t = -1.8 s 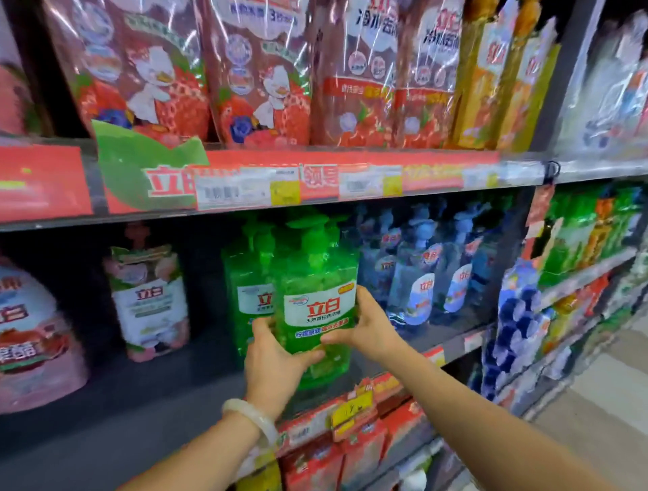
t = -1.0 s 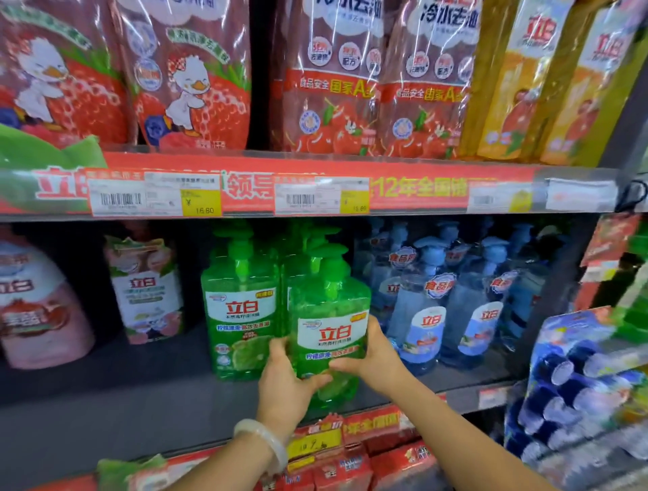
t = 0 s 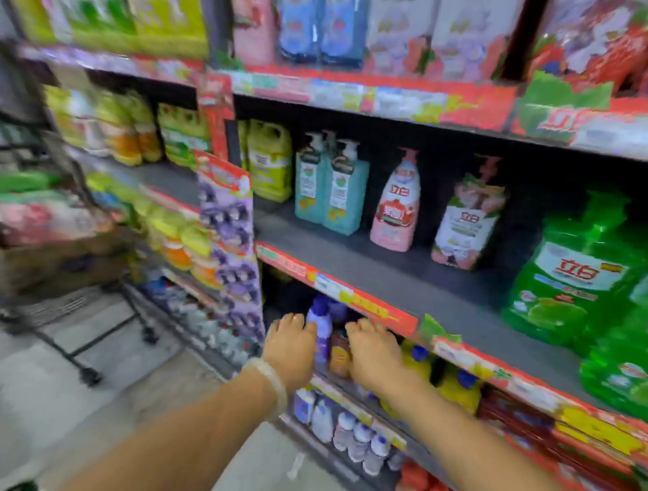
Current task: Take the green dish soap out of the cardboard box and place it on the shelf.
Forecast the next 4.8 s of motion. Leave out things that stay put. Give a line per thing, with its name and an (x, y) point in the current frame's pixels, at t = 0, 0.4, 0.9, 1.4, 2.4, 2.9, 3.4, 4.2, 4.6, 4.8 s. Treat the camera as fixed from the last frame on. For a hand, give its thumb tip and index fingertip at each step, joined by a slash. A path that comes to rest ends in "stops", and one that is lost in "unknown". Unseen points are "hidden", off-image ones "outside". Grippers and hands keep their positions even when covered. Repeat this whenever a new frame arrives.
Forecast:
green dish soap pump bottle: (26, 182) (26, 182) (26, 182) (26, 182) (26, 182) (8, 194) (13, 182) outside outside outside
left hand: (303, 374)/(305, 340) (17, 348)/(21, 314) outside outside outside outside/(4, 178) outside outside outside outside
right hand: (349, 354)/(350, 326) (76, 337)/(85, 311) outside outside outside outside outside/(2, 167) outside outside outside

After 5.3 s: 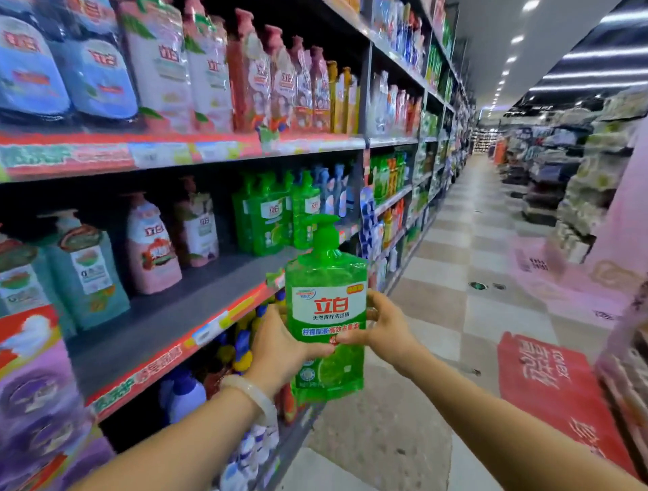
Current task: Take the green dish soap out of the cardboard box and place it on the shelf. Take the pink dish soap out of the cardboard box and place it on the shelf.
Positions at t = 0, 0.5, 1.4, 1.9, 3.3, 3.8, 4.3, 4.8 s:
green dish soap pump bottle: (326, 319) (292, 227) (285, 219) (287, 219) hidden hidden hidden hidden
left hand: (336, 351)/(300, 311) (300, 246)/(271, 228) (294, 233)/(267, 225) (295, 232)/(268, 224) (226, 447)/(173, 445) unknown
right hand: (335, 339)/(348, 295) (299, 239)/(301, 217) (302, 226)/(307, 220) (301, 229)/(313, 211) (228, 426)/(187, 412) unknown

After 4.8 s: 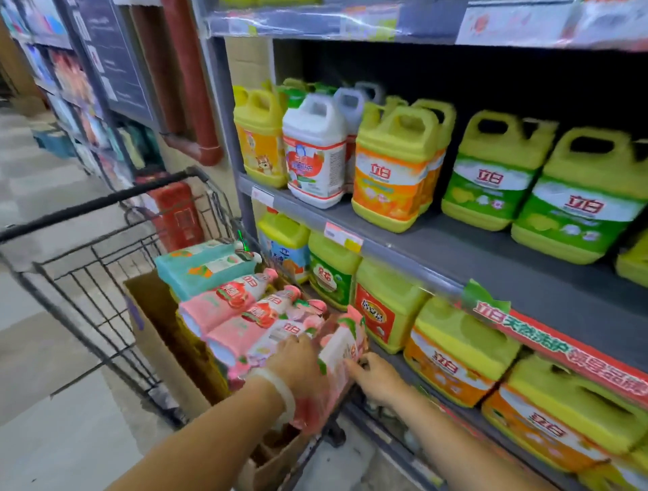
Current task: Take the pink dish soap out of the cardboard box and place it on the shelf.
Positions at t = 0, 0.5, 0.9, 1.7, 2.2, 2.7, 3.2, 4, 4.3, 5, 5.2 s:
pink peach dish soap pump bottle: (332, 370) (332, 372) (324, 365) (525, 447) hidden hidden hidden hidden hidden hidden hidden
left hand: (330, 364)/(306, 344) (338, 371)/(319, 351) (330, 356)/(325, 353) outside/(521, 444) unknown
right hand: (339, 355)/(348, 362) (331, 353)/(335, 371) (333, 345)/(329, 358) (524, 479)/(539, 445) unknown

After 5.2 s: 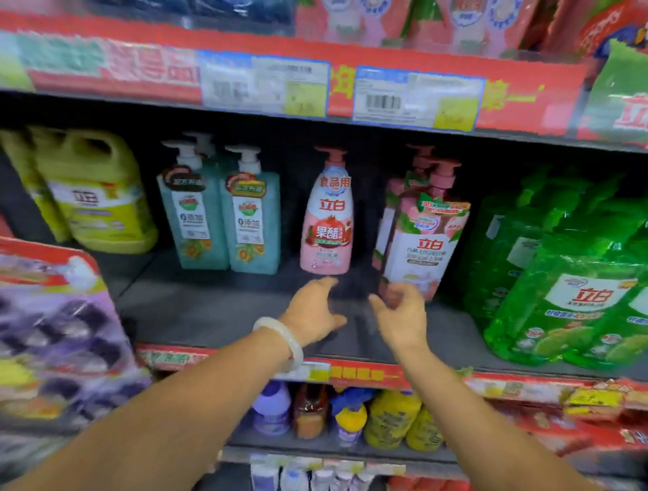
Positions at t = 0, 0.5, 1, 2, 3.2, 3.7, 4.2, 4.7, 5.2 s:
pink peach dish soap pump bottle: outside outside outside outside outside outside (338, 351) (424, 272) (442, 276)
left hand: (347, 316)/(333, 275) outside unknown
right hand: (370, 299)/(387, 290) outside outside outside outside outside (330, 400)/(366, 362) (419, 313)/(445, 272) (427, 324)/(447, 291)

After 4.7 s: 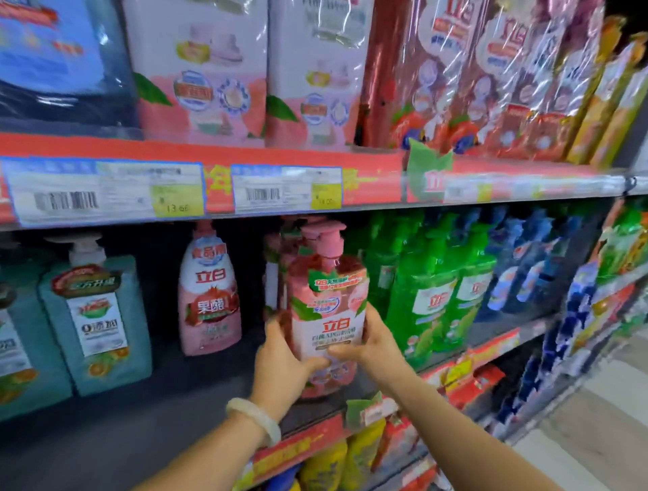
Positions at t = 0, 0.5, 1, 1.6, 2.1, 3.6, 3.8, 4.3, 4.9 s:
pink peach dish soap pump bottle: (326, 319) (338, 317) (338, 316) (337, 317) (342, 317) stops
left hand: (332, 362)/(296, 316) (343, 363)/(309, 314) (344, 362)/(306, 314) (339, 367)/(303, 319) outside/(232, 428) unknown
right hand: (331, 358)/(341, 311) (339, 363)/(345, 325) (342, 361)/(347, 323) (340, 366)/(345, 328) (276, 478)/(271, 424) unknown

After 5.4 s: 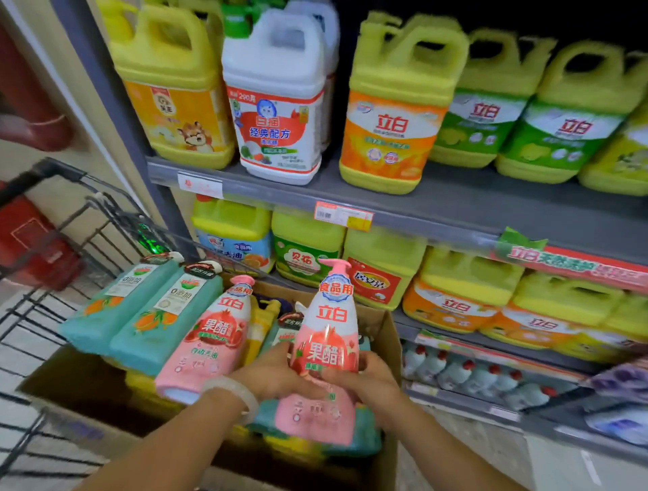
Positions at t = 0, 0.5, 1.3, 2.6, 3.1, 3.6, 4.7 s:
pink pomegranate dish soap pump bottle: (326, 359) outside outside outside outside outside hidden
left hand: (324, 404)/(317, 364) outside outside outside outside outside outside
right hand: (319, 375)/(336, 359) outside outside outside outside outside outside

